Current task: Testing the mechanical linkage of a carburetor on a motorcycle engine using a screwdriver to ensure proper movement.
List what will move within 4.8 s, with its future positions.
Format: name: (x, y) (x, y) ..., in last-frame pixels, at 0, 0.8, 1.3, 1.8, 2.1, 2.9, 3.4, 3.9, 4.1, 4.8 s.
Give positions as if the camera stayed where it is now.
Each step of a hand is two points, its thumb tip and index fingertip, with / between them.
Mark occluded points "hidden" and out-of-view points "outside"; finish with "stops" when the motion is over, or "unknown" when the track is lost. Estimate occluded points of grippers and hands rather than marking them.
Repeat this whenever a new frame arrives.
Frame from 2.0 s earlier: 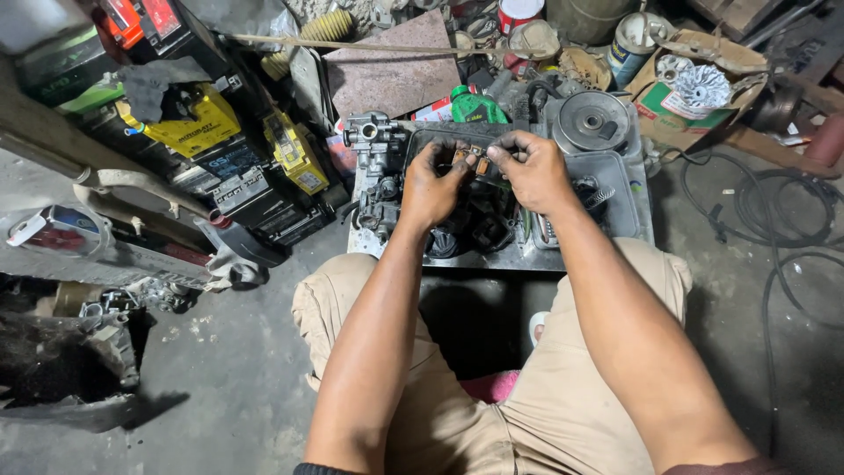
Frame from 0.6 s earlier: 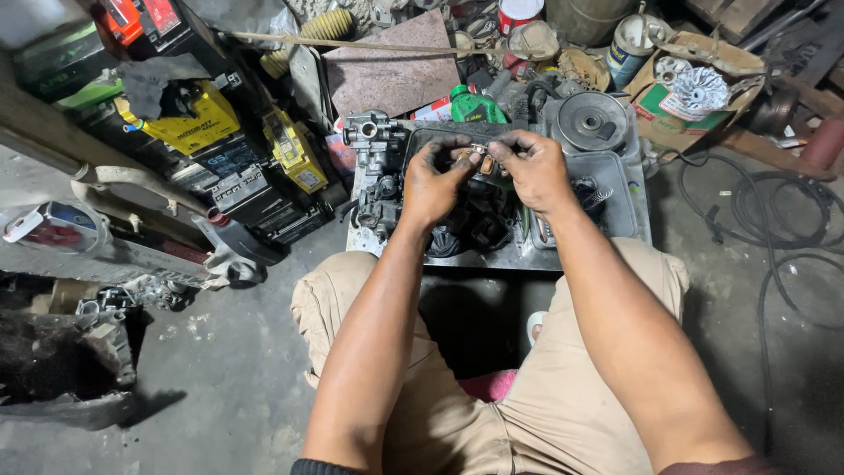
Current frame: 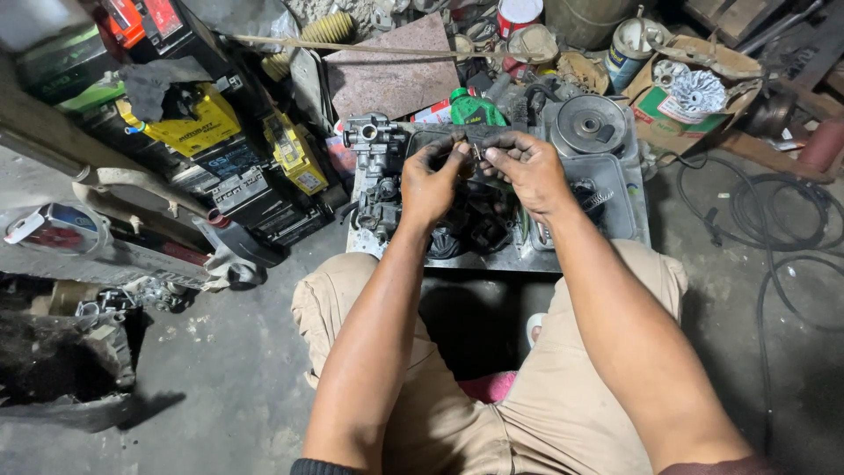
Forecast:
brown carburetor float: (473, 157) (477, 149) (478, 149) (476, 147) (475, 146) (474, 145) (477, 143) (481, 143) (482, 144) (458, 138)
left hand: (464, 148)/(456, 138) (488, 170)/(467, 129) (492, 172)/(472, 130) (492, 170)/(468, 129) (488, 168)/(463, 129) (487, 168)/(461, 132) (487, 166)/(463, 130) (496, 165)/(469, 122) (496, 163)/(471, 122) (478, 152)/(446, 120)
right hand: (487, 153)/(487, 142) (492, 144)/(490, 137) (498, 141)/(496, 143) (499, 141)/(497, 145) (498, 140)/(496, 145) (492, 138)/(491, 146) (496, 136)/(495, 144) stops

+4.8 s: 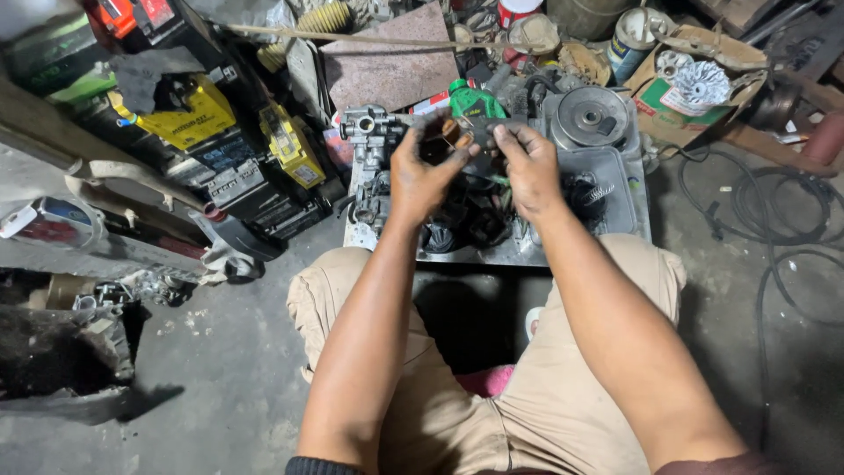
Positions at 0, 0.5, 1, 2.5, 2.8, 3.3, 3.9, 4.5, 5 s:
brown carburetor float: (458, 135) (430, 151) (437, 177) (452, 180) stops
left hand: (479, 149)/(446, 116) (449, 163)/(421, 140) (457, 188)/(422, 170) (468, 191)/(439, 172) (468, 191)/(437, 173) (467, 189)/(439, 174) (467, 189)/(440, 180) stops
right hand: (497, 129)/(492, 134) (466, 214)/(467, 152) (465, 219)/(468, 167) (471, 214)/(459, 155) (473, 214)/(462, 158) (470, 214)/(461, 160) stops

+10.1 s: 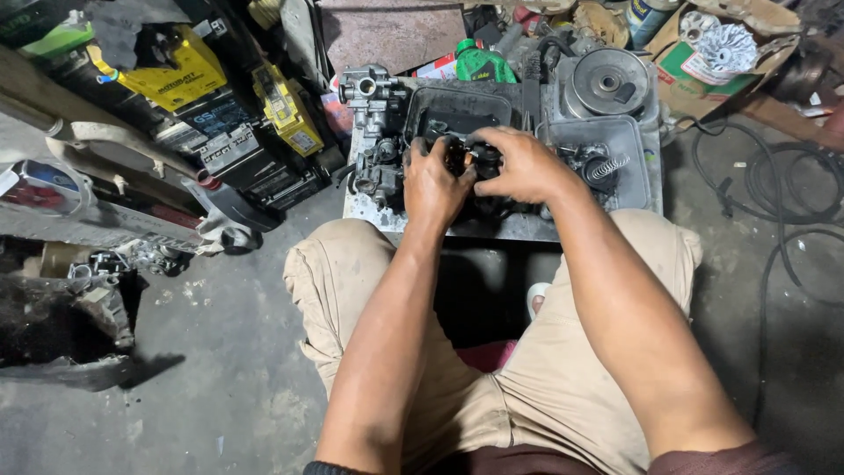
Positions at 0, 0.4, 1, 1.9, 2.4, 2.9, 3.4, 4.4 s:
left hand: (469, 168)/(452, 152) (470, 174)/(442, 150) (469, 173)/(438, 147) (469, 176)/(440, 151) (439, 142)/(437, 141) (440, 135)/(436, 142) (508, 132)/(501, 121) (559, 130)/(563, 120)
right hand: (475, 191)/(476, 136) (474, 194)/(472, 131) (478, 199)/(476, 132) (479, 195)/(471, 141) (476, 196)/(471, 137) (480, 196)/(474, 132) (523, 146)/(516, 124) (571, 150)/(581, 148)

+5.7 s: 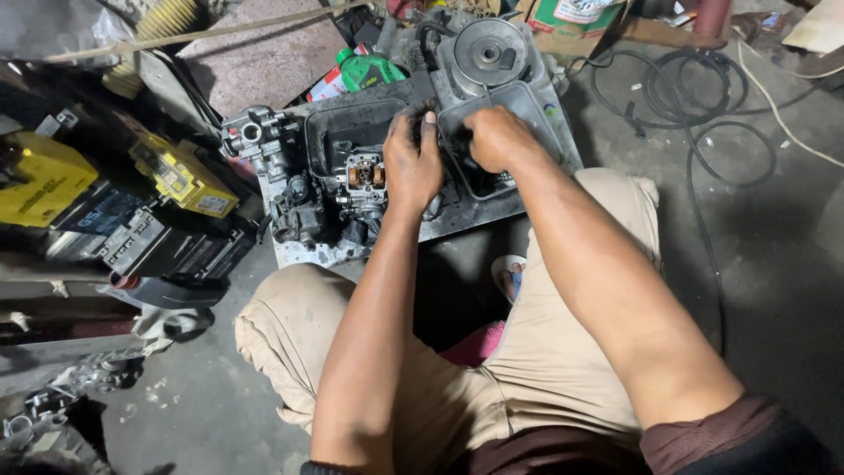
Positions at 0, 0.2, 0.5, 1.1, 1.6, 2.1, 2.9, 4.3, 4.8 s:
red-handled screwdriver: hidden hidden hidden (494, 119) (494, 119) (494, 119) hidden hidden (472, 68)
left hand: (428, 114)/(428, 106) (423, 115)/(425, 104) (424, 115)/(425, 105) (421, 116)/(423, 109) (418, 119)/(423, 108) (416, 118)/(416, 108) (403, 114)/(398, 116) (353, 113)/(354, 111) (435, 130)/(432, 126)
right hand: (477, 141)/(470, 133) (482, 143)/(479, 138) (478, 143)/(473, 143) (469, 141)/(459, 144) (468, 131)/(458, 137) (466, 122)/(455, 122) (452, 106)/(459, 74) (411, 123)/(396, 81) (469, 87)/(474, 75)

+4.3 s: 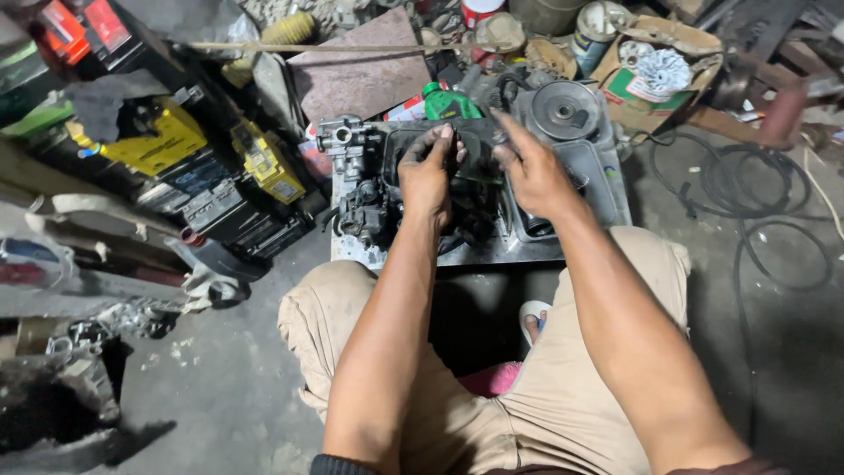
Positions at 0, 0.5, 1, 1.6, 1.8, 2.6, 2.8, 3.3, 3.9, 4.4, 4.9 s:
red-handled screwdriver: hidden (556, 118) (525, 142) (519, 142) (518, 143) (526, 145) (526, 145) (526, 145) (529, 149) (521, 146) (517, 143)
black round cap with coil spring: hidden hidden hidden hidden hidden hidden hidden (559, 185) (549, 159) (560, 189) hidden
left hand: (447, 132)/(446, 131) (512, 163)/(509, 158) (526, 178)/(509, 152) (526, 173)/(505, 158) (526, 174)/(506, 157) (526, 180)/(508, 157) (528, 180)/(508, 157) (528, 181)/(511, 159) (528, 183)/(511, 158) (523, 178)/(509, 152) (524, 174)/(505, 152)
right hand: (500, 148)/(496, 112) (547, 134)/(553, 125) (546, 111)/(536, 114) (538, 199)/(546, 194) (539, 177)/(560, 176) (581, 168)/(590, 162) (581, 177)/(588, 172) (576, 196)/(581, 191) (571, 161)/(575, 165) (582, 191)/(594, 191) (544, 172)/(562, 174)

